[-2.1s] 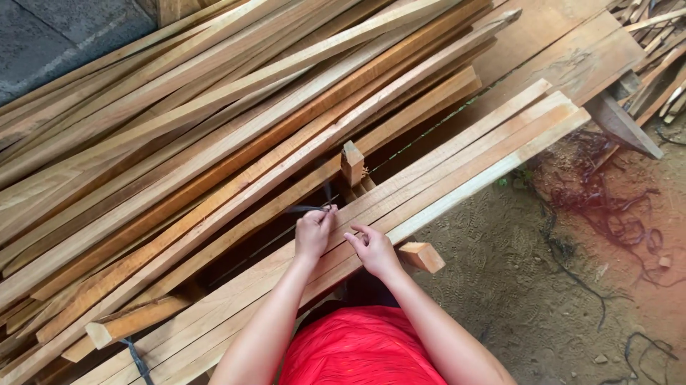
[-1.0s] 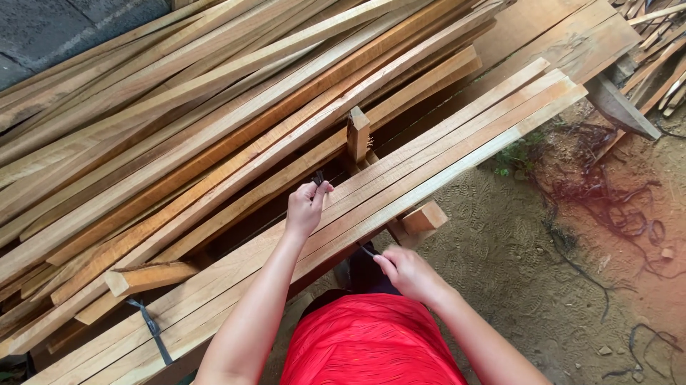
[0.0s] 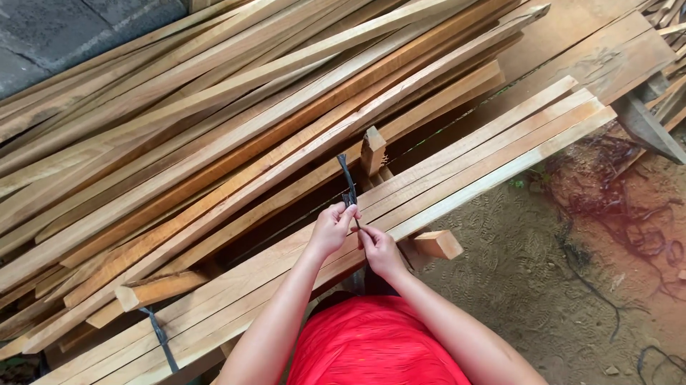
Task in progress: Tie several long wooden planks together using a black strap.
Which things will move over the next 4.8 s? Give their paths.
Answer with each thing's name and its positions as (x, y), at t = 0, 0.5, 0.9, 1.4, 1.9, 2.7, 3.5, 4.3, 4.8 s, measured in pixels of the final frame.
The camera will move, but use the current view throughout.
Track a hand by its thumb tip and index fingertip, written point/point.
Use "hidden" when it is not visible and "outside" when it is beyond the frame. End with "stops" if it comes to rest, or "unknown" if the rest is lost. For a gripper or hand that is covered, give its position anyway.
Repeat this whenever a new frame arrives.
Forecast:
black strap: (355, 216) (352, 206) (346, 191) (380, 214) (381, 222) (391, 240) (368, 210) (360, 204) (335, 188)
left hand: (353, 208)/(356, 218) (357, 213)/(354, 215) (352, 195)/(350, 201) (344, 180)/(347, 182) (356, 203)/(353, 202) (353, 199)/(352, 195) (348, 204)/(353, 206) (359, 205)/(361, 208) (371, 210)/(370, 209)
right hand: (359, 234)/(351, 230) (349, 215)/(348, 213) (349, 211)/(349, 211) (385, 232)/(380, 226) (378, 224)/(373, 218) (390, 241)/(385, 234) (363, 188)/(358, 180) (369, 221)/(363, 216) (357, 224)/(361, 225)

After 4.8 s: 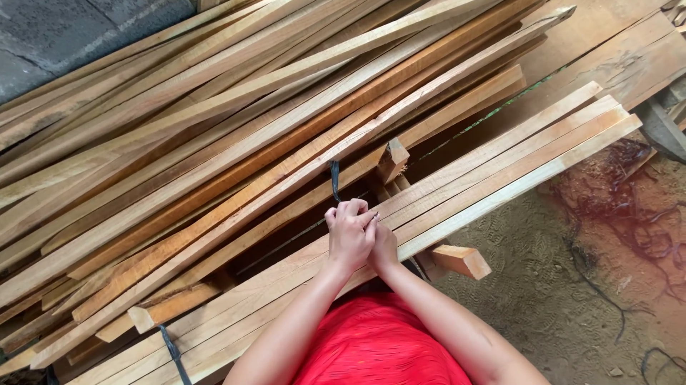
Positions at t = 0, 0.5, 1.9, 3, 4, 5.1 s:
black strap: (338, 195) (354, 217) (357, 226) (357, 226) (365, 227) (367, 236)
left hand: (377, 219)/(375, 218) (350, 211)/(343, 210) (354, 215)/(356, 219) (350, 205)/(356, 214) (353, 217)/(358, 217) (360, 229)/(356, 226)
right hand: (359, 230)/(363, 231) (359, 221)/(359, 230) (360, 237)/(360, 237) (363, 237)/(362, 234) (373, 228)/(371, 234) (372, 242)/(369, 236)

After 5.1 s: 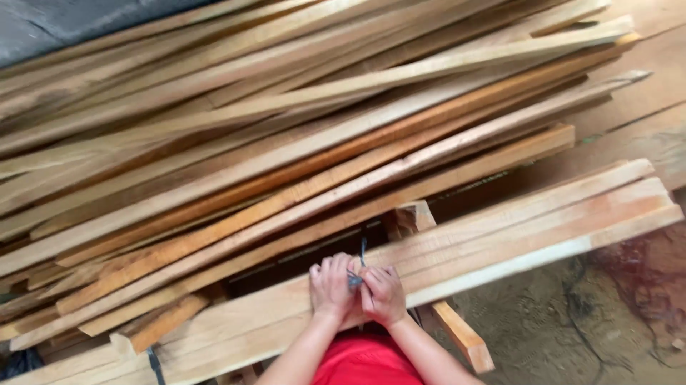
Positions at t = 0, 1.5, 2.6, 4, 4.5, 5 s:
black strap: (359, 273) (366, 259) (364, 262) (366, 270) (366, 262) (364, 263)
left hand: (354, 263)/(351, 258) (371, 258)/(369, 261) (359, 233)/(364, 245) (360, 237)/(365, 245) (367, 264)/(364, 258) (368, 250)/(370, 256)

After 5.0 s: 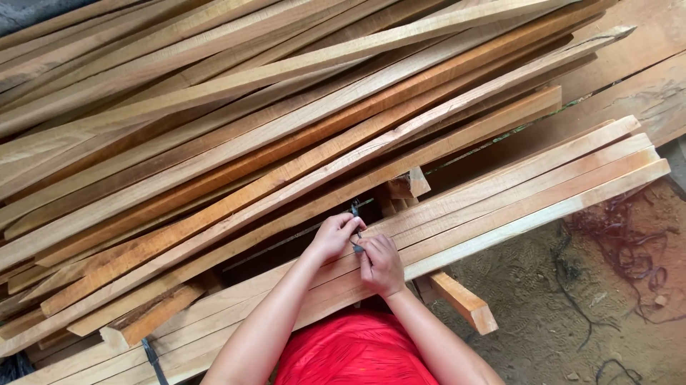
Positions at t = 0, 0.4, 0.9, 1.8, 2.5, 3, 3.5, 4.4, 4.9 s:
black strap: (358, 233) (360, 233) (358, 236) (354, 215) (359, 227) (359, 230) (360, 220) (360, 232) (361, 234)
left hand: (361, 221)/(362, 227) (356, 206)/(360, 218) (352, 207)/(356, 216) (348, 219)/(351, 221) (344, 227)/(347, 222) (350, 228)/(355, 224) (350, 228)/(351, 226) (355, 229)/(356, 229) (355, 229)/(356, 229)
right hand: (362, 249)/(360, 243) (361, 245)/(359, 241) (362, 253)/(358, 246) (352, 230)/(354, 225) (354, 226)/(354, 228) (353, 222)/(354, 231) (353, 235)/(353, 227) (361, 232)/(362, 228) (364, 233)/(361, 228)

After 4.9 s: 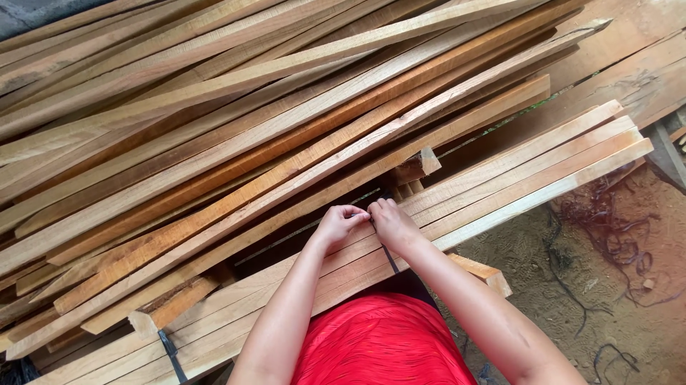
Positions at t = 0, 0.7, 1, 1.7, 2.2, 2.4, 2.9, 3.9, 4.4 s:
left hand: (366, 216)/(367, 217) (363, 212)/(365, 212) (363, 211)/(365, 212) (362, 205)/(363, 210) (363, 191)/(358, 197) (368, 196)/(369, 201) (362, 196)/(366, 202) stops
right hand: (377, 218)/(373, 214) (371, 216)/(373, 217) (365, 215)/(368, 225) (371, 215)/(378, 220) (374, 232)/(381, 234) (372, 230)/(378, 230) (372, 224)/(376, 224) (373, 222)/(373, 219) (358, 230)/(377, 229)

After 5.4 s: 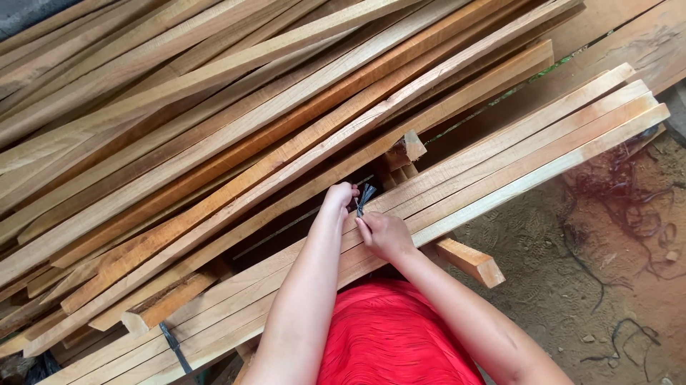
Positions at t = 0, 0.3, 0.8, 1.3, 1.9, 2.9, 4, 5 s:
black strap: (360, 207) (363, 213) (363, 213) (364, 217) (357, 220) (353, 221) (367, 230) (367, 230)
bundle of long pale wooden planks: (370, 228) (370, 228) (370, 228) (370, 228) (370, 228) (370, 228) (371, 238) (356, 242)
left hand: (350, 186)/(355, 187) (360, 186)/(362, 194) (363, 204)/(363, 206) (360, 198)/(362, 201) (359, 201)/(362, 208) (356, 211)/(356, 210) (395, 209)/(373, 207) (352, 229)/(327, 208)
right hand: (358, 220)/(367, 227) (374, 204)/(379, 200) (366, 189)/(369, 193) (358, 192)/(364, 190) (355, 185)/(354, 191) (357, 177)/(360, 184) (421, 229)/(402, 225) (364, 243)/(377, 250)

